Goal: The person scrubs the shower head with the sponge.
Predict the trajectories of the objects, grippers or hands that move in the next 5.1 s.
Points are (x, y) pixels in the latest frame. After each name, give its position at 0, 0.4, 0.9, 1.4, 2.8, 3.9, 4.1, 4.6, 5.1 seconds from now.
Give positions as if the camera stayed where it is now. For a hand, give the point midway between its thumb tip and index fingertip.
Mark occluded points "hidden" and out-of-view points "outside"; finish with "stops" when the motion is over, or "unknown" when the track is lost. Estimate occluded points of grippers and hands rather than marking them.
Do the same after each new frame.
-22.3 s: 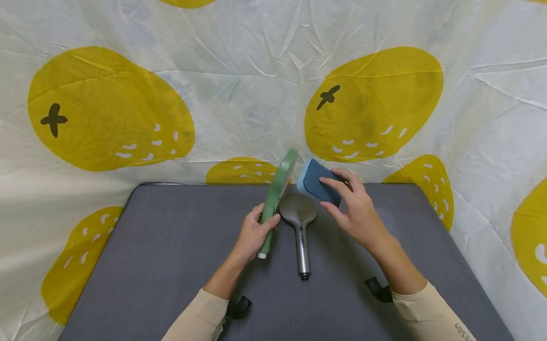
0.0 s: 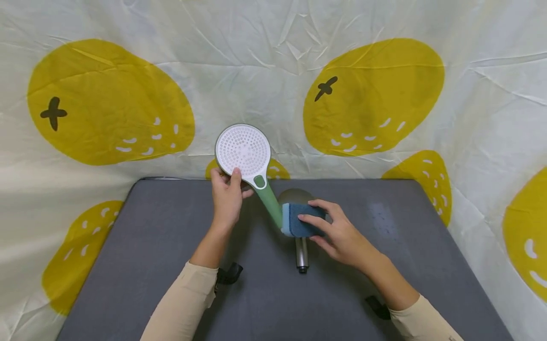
green shower head: (250, 165) (254, 166) (246, 166) (249, 166) (248, 180) (268, 184) (270, 186) (265, 184) (260, 181)
blue sponge: (303, 220) (285, 232) (292, 222) (296, 228) (298, 229) (300, 209) (296, 198) (281, 216) (281, 228)
left hand: (240, 167) (245, 168) (237, 166) (239, 168) (252, 171) (269, 182) (272, 183) (267, 180) (266, 178)
right hand: (310, 229) (292, 239) (302, 231) (306, 236) (307, 238) (306, 218) (303, 208) (291, 226) (292, 234)

